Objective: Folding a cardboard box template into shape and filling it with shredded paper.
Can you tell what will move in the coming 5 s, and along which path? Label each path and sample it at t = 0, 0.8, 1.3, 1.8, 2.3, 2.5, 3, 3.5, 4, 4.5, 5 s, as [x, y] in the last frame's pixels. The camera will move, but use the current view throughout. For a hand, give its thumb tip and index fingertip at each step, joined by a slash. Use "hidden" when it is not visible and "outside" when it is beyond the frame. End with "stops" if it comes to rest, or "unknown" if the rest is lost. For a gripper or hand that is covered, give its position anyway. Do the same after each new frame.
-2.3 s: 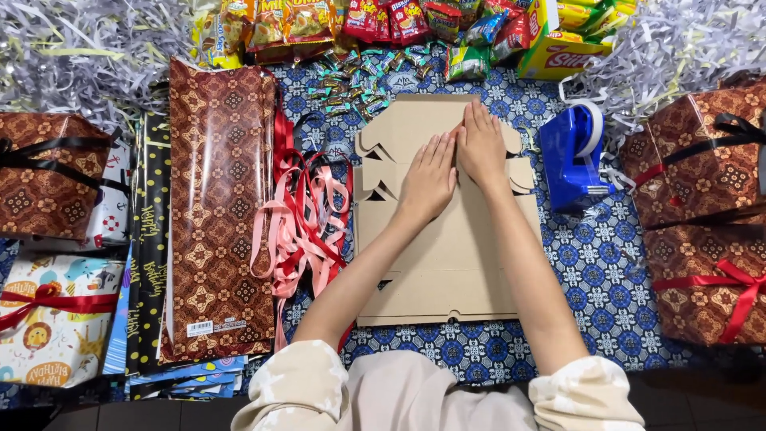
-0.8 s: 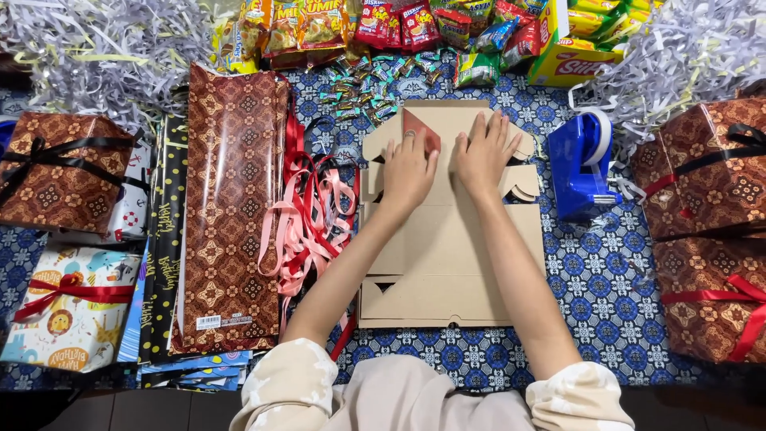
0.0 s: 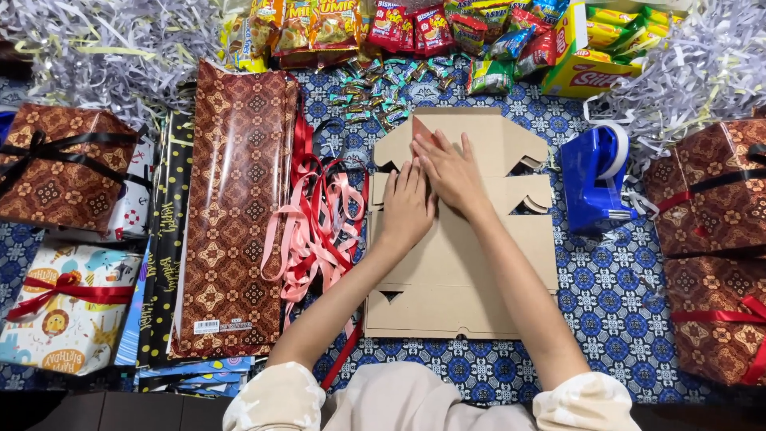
brown cardboard box template with red printed side: [461, 220] [460, 221] [461, 217] [455, 217] [454, 220] [453, 220] [454, 222] [454, 225] [456, 225] [465, 223] [488, 238]
left hand: [436, 194]/[424, 166] [434, 194]/[418, 161] [434, 144]/[406, 122] [433, 136]/[398, 114] [473, 136]/[466, 104] [474, 138]/[462, 113] [471, 139]/[456, 119] [435, 138]/[411, 119] [428, 151]/[423, 116] [467, 238]/[459, 197] [483, 294]/[479, 243]
right hand: [423, 158]/[412, 143] [485, 149]/[489, 128] [502, 143]/[521, 121] [483, 140]/[476, 116] [478, 136]/[472, 108] [475, 138]/[463, 118] [471, 143]/[464, 124] [480, 151]/[489, 118] [457, 124]/[468, 121] [486, 77]/[483, 75] [517, 84]/[513, 89]

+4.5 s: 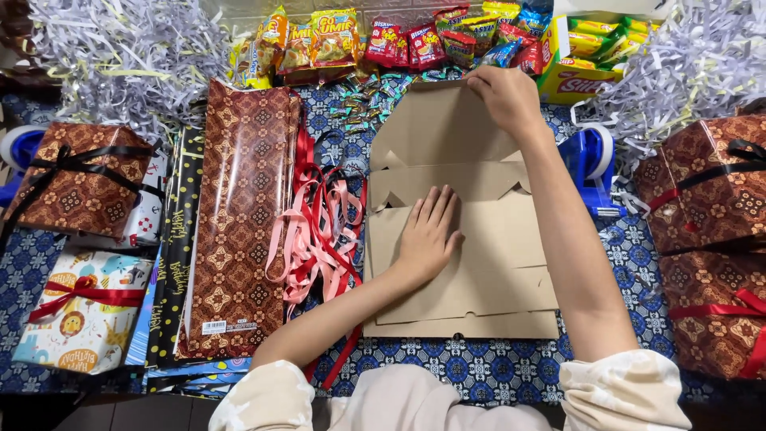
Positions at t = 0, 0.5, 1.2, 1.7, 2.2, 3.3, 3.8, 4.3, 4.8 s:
brown cardboard box template with red printed side: [457, 218] [475, 226] [452, 199] [455, 207] [458, 213] [451, 222] stops
left hand: [460, 233]/[451, 193] [473, 281]/[468, 232] [453, 215]/[440, 178] [447, 213]/[441, 189] [438, 221]/[430, 213] [454, 206]/[458, 179] [408, 196]/[401, 163] stops
right hand: [473, 82]/[471, 80] [496, 83]/[492, 88] [489, 78]/[487, 80] [477, 144]/[474, 146] [470, 259]/[469, 250] [440, 193]/[447, 167] [470, 190]/[486, 167] [406, 190]/[406, 167] [481, 185]/[489, 159]

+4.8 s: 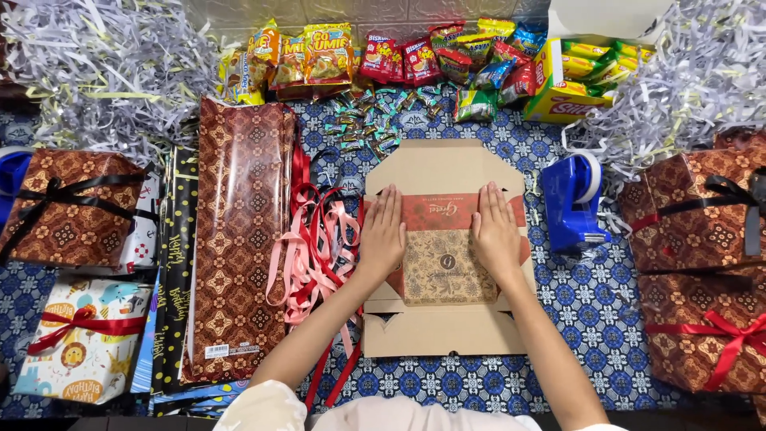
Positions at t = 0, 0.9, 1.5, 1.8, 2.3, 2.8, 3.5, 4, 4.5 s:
brown cardboard box template with red printed side: [446, 249] [447, 253] [444, 252] [446, 253] [454, 257] [452, 236] [445, 218] [445, 230] [449, 248]
left hand: [403, 223]/[399, 192] [407, 232]/[402, 201] [406, 234]/[401, 201] [413, 234]/[399, 203] [384, 235]/[401, 212] [341, 224]/[357, 223] [436, 225]/[438, 196] [436, 225]/[438, 198] [434, 240]/[427, 229]
right hand: [475, 213]/[483, 187] [458, 212]/[472, 188] [481, 229]/[492, 203] [511, 258]/[533, 231] [510, 258]/[522, 245] [573, 177]/[543, 164] [448, 141]/[442, 109] [462, 134]/[467, 133] [460, 247]/[453, 226]

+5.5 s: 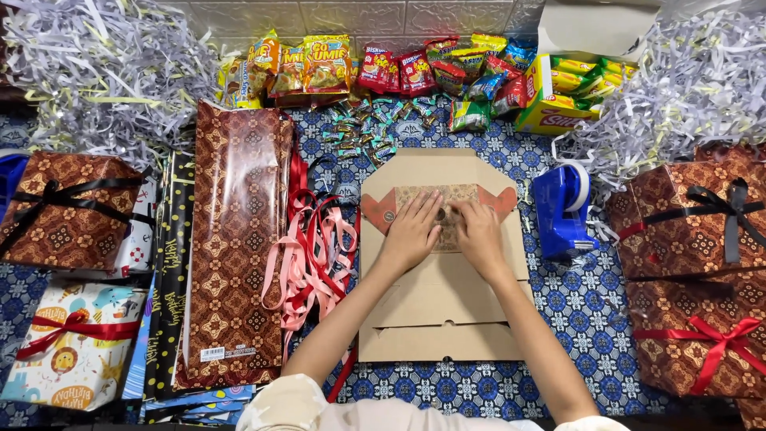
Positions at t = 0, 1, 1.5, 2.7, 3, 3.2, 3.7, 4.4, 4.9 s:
brown cardboard box template with red printed side: [443, 251] [443, 254] [450, 254] [447, 259] [447, 258] [443, 253] [439, 227] stops
left hand: [438, 227]/[441, 197] [405, 218]/[403, 191] [440, 219]/[441, 192] [419, 237]/[427, 219] [425, 280]/[427, 275] [420, 271]/[436, 248] [419, 266]/[426, 235] [456, 203]/[449, 177] [453, 195]/[464, 169]
right hand: [457, 218]/[448, 207] [405, 214]/[405, 191] [462, 207]/[466, 183] [458, 278]/[473, 221] [479, 238]/[477, 228] [490, 177]/[491, 175] [439, 187]/[443, 165] [512, 149]/[518, 143] [491, 166]/[497, 179]

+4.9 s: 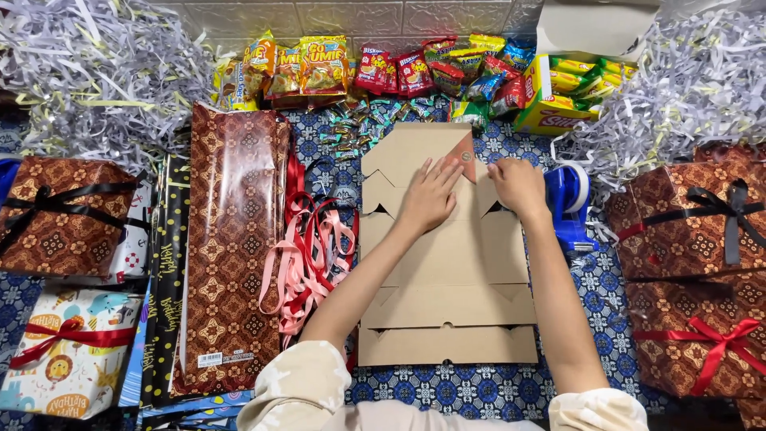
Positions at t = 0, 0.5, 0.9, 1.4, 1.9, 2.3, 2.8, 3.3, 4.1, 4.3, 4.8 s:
brown cardboard box template with red printed side: [443, 225] [442, 228] [441, 227] [434, 230] [434, 224] [425, 223] [427, 224] [427, 237] [434, 235] stops
left hand: [451, 195]/[462, 168] [463, 164]/[456, 171] [466, 192]/[458, 170] [463, 197]/[459, 173] [475, 193]/[463, 167] [474, 192]/[466, 169] [485, 184]/[475, 154] [403, 163]/[418, 154] [390, 173]/[373, 152] [380, 163]/[379, 167] [394, 185]/[384, 169]
right hand: [489, 165]/[496, 178] [483, 170]/[472, 186] [509, 213]/[514, 223] [476, 248]/[466, 242] [507, 276]/[497, 287] [456, 271]/[465, 279] [441, 272]/[459, 242] [407, 290]/[426, 250] [452, 191]/[452, 173] [452, 188]/[451, 171] [414, 187]/[408, 170]

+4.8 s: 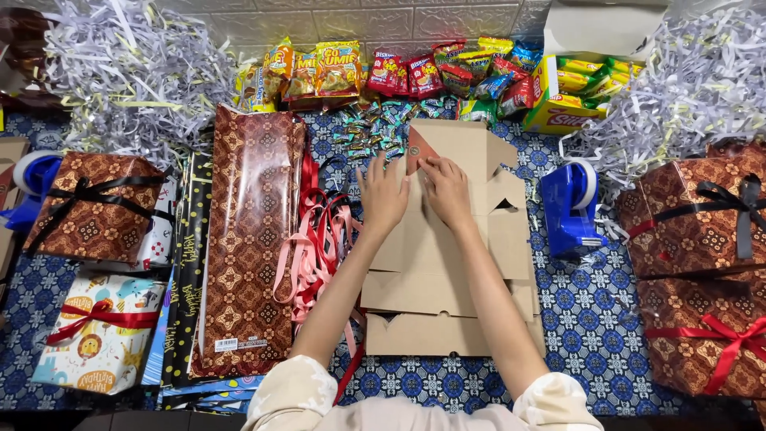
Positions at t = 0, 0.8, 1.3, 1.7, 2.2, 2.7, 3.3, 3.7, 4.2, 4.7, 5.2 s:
brown cardboard box template with red printed side: [440, 220] [444, 215] [445, 214] [446, 214] [448, 212] [447, 211] [451, 213] stops
left hand: [405, 178]/[396, 162] [393, 186]/[376, 166] [388, 169]/[380, 164] [418, 185]/[415, 171] [378, 198]/[380, 194] [378, 214]/[371, 200] [427, 247]/[408, 208] [454, 266]/[431, 227] [371, 273]/[358, 273] [414, 290]/[414, 285] [441, 274]/[422, 233]
right hand: [425, 180]/[419, 164] [428, 181]/[420, 164] [428, 182]/[421, 164] [431, 171]/[421, 162] [430, 184]/[429, 153] [428, 183]/[428, 156] [428, 186]/[424, 165] [430, 188]/[423, 163] [429, 192]/[421, 163] [426, 190]/[419, 166] [407, 172]/[411, 148]

